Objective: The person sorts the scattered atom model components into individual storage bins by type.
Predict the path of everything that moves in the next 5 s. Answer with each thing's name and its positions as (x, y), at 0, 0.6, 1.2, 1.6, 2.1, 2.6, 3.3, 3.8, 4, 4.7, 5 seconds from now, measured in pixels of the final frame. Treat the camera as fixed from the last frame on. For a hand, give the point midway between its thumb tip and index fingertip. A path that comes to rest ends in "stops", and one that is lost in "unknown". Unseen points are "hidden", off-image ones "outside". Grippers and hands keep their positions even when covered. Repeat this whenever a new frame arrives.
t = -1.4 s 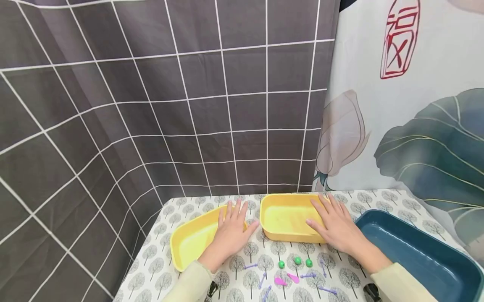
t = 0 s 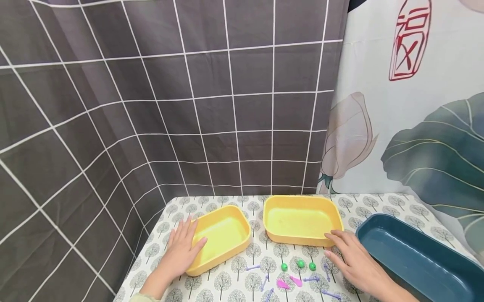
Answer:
purple bond stick: (331, 294) (331, 294) (331, 294) (331, 294) (331, 294) (331, 294) (331, 295) (333, 295) (334, 285) (319, 258) (312, 249)
right hand: (328, 246) (329, 259) (332, 275) (335, 283) (339, 295) (343, 300) (346, 299) (344, 296) (345, 293) (329, 264) (321, 252)

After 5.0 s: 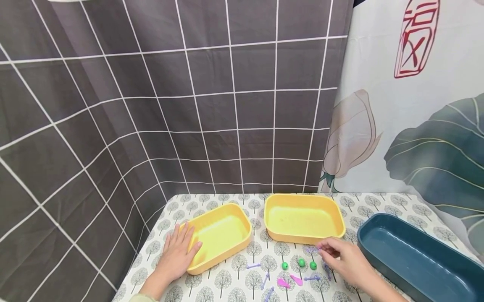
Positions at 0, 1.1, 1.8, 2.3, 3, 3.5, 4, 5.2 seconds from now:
purple bond stick: (313, 249) (283, 236) (263, 229) (250, 222) (233, 218) (226, 215) (224, 215) (226, 222)
right hand: (322, 252) (291, 238) (270, 230) (257, 223) (238, 220) (232, 217) (229, 217) (245, 217)

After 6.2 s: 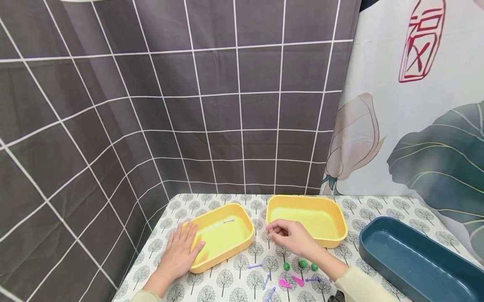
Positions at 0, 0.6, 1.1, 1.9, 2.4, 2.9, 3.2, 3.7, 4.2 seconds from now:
right hand: (271, 235) (293, 239) (313, 244) (333, 260) (334, 269) (333, 271) (333, 273) (335, 274) (337, 275)

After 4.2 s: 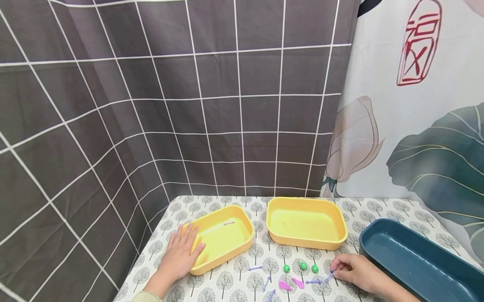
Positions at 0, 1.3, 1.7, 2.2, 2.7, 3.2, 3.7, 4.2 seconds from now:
purple bond stick: (330, 276) (299, 249) (285, 241) (273, 235) (262, 229) (250, 225) (238, 222) (233, 220)
right hand: (337, 277) (307, 252) (295, 244) (283, 237) (271, 230) (257, 227) (246, 224) (240, 222)

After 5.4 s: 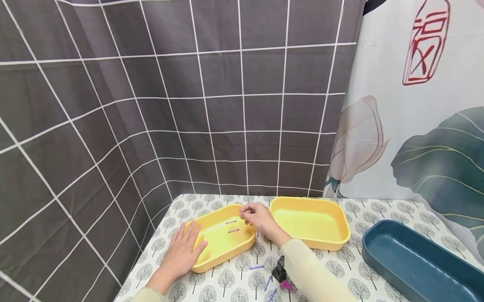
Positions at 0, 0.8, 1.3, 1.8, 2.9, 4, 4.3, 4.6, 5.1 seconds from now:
right hand: (243, 216) (259, 224) (276, 234) (294, 244) (332, 276) (325, 289) (324, 288) (326, 287) (334, 281)

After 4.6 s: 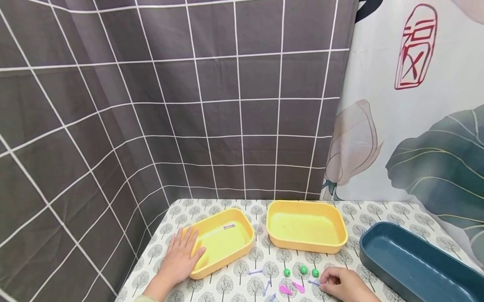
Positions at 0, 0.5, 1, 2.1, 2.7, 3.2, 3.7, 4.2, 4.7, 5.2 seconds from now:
purple bond stick: (315, 283) (322, 281) (316, 269) (293, 251) (276, 244) (265, 236) (252, 231) (242, 228) (235, 223) (228, 223)
right hand: (325, 290) (333, 284) (326, 271) (302, 253) (286, 243) (273, 236) (262, 231) (250, 228) (241, 225) (234, 222)

